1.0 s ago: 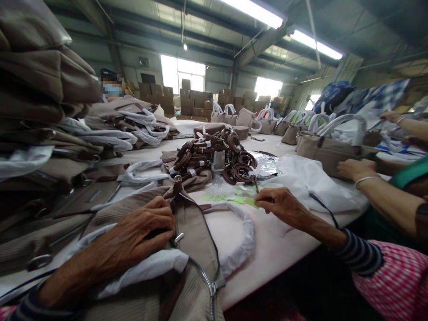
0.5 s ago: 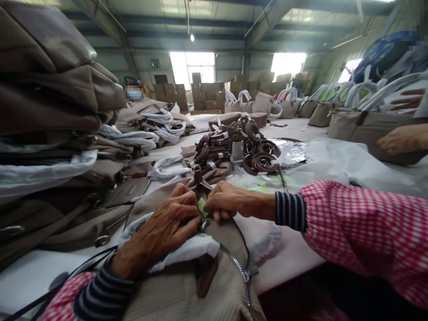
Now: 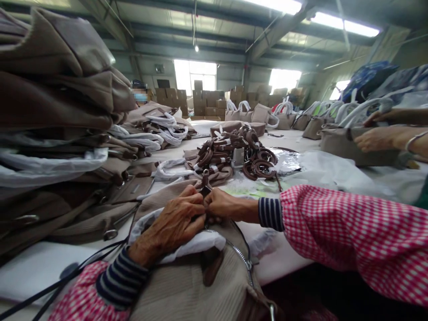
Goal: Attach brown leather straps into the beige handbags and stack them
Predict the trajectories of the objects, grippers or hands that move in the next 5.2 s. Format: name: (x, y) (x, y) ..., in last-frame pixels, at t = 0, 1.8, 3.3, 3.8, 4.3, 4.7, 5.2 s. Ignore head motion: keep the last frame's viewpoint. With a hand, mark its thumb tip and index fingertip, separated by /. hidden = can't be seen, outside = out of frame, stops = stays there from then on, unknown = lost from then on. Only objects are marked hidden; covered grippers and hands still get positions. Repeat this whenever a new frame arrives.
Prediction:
beige ribbed handbag: (191, 263) (192, 268) (192, 247) (192, 257) (191, 249) stops
coiled brown leather strap: (263, 169) (263, 169) (273, 156) (240, 202) (243, 207) stops
left hand: (207, 218)/(203, 232) (204, 214)/(200, 226) (196, 222)/(198, 228) (199, 221)/(199, 229) unknown
right hand: (203, 216)/(208, 218) (210, 234)/(211, 238) (281, 166)/(278, 166) (230, 207)/(243, 212) (251, 196)/(244, 194) (255, 191)/(250, 192) (304, 216)/(298, 212)

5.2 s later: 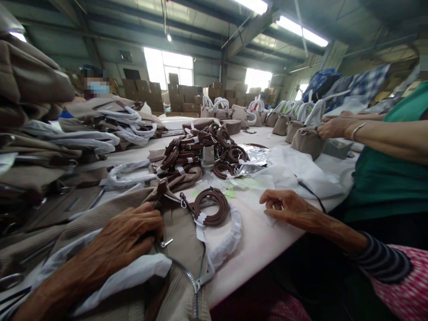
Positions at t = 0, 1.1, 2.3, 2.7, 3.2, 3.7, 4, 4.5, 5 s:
beige ribbed handbag: (144, 266) (137, 304) (141, 303) (141, 303) (136, 302) (132, 300) (132, 300) (133, 303) (146, 261)
coiled brown leather strap: (211, 207) (213, 207) (216, 216) (218, 217) (211, 216) (220, 212) stops
right hand: (267, 210)/(263, 206) (206, 193)/(210, 199) (188, 206)/(195, 211) (200, 208)/(207, 214) (179, 231)/(170, 229) (179, 229)/(185, 232) (182, 230)/(186, 233) (178, 230)/(184, 233) (178, 223)/(180, 225)

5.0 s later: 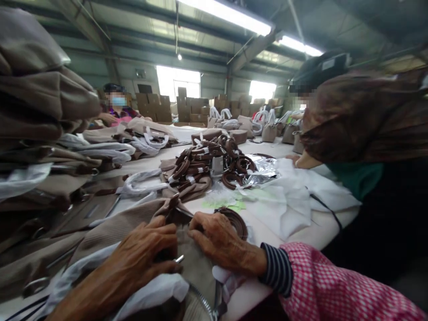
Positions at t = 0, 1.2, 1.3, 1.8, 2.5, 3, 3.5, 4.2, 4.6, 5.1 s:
beige ribbed handbag: (160, 272) (149, 307) (151, 304) (150, 299) (151, 314) (154, 318) (152, 309) stops
coiled brown leather strap: (229, 223) (229, 229) (228, 228) (219, 237) (224, 233) (221, 224) stops
right hand: (191, 234)/(193, 236) (191, 260)/(191, 264) (194, 249)/(192, 255) (190, 245)/(187, 250) (200, 223)/(192, 231) (200, 243)/(192, 236) (197, 241)/(180, 226) (186, 241)/(185, 245) (186, 241)/(195, 251) (188, 241)/(199, 248)

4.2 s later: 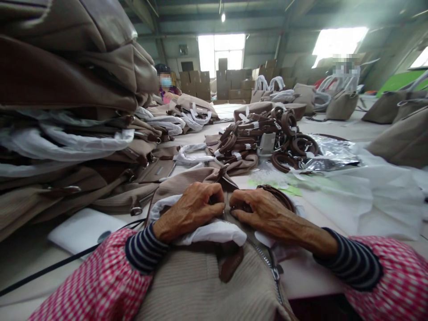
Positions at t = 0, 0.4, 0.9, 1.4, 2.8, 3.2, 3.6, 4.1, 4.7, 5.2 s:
beige ribbed handbag: (209, 254) (210, 253) (210, 253) (210, 255) (204, 251) (204, 251) (204, 257) (207, 254) (207, 254) (206, 242)
left hand: (222, 206)/(221, 210) (223, 203)/(220, 206) (222, 201)/(218, 206) (222, 202)/(219, 206) (216, 208)/(220, 210) (213, 212)/(217, 210) (210, 213)/(214, 213) (215, 203)/(213, 199) (216, 202)/(214, 202) (220, 206)/(214, 206)
right hand: (234, 211)/(233, 213) (235, 210)/(243, 222) (236, 211)/(248, 220) (236, 212)/(250, 220) (231, 214)/(230, 221) (236, 216)/(243, 220) (238, 216)/(245, 221) (238, 215)/(246, 221) (231, 213)/(238, 220) (226, 213)/(225, 214)

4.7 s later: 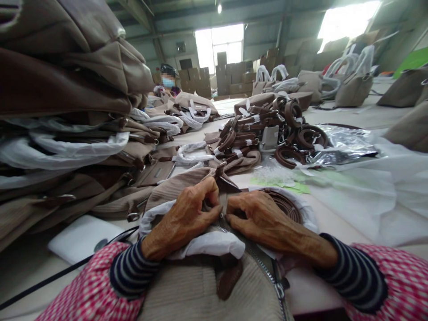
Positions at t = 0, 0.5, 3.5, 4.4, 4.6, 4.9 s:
beige ribbed handbag: (206, 263) (206, 248) (209, 251) (199, 266) (202, 252) (201, 253)
left hand: (216, 205)/(212, 205) (220, 208)/(214, 209) (220, 195)/(219, 202) (223, 204)/(225, 207) (222, 201)/(220, 204) (222, 197)/(220, 203)
right hand: (232, 216)/(240, 223) (227, 216)/(226, 217) (232, 185)/(228, 181) (219, 193)/(220, 191) (218, 197)/(217, 193) (222, 197)/(221, 198)

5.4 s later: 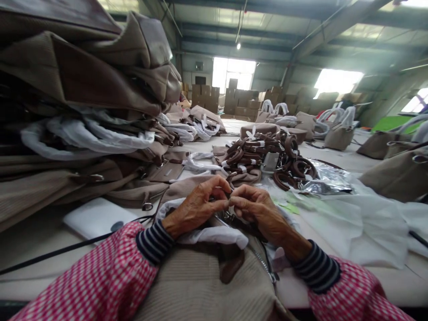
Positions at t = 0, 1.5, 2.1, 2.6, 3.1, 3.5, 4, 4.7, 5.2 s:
beige ribbed handbag: (204, 259) (213, 249) (209, 279) (208, 275) (212, 281) (215, 278) (214, 280) (216, 284) (241, 278)
coiled brown leather strap: (278, 220) (278, 220) (275, 223) (287, 214) (277, 223) (268, 219) (268, 220) (270, 200) hidden
left hand: (232, 204)/(230, 196) (233, 203)/(228, 203) (214, 231)/(232, 238) (212, 213)/(215, 231) (217, 218)/(220, 240) (215, 220)/(219, 243) (213, 221)/(218, 246) (215, 220)/(222, 244) (249, 197)/(252, 221)
right hand: (230, 198)/(232, 204) (234, 202)/(233, 206) (292, 253)/(277, 248) (301, 235)/(290, 233) (299, 237)/(285, 229) (273, 214)/(271, 207) (276, 216)/(274, 213) (271, 192)/(262, 183) (226, 195)/(223, 196)

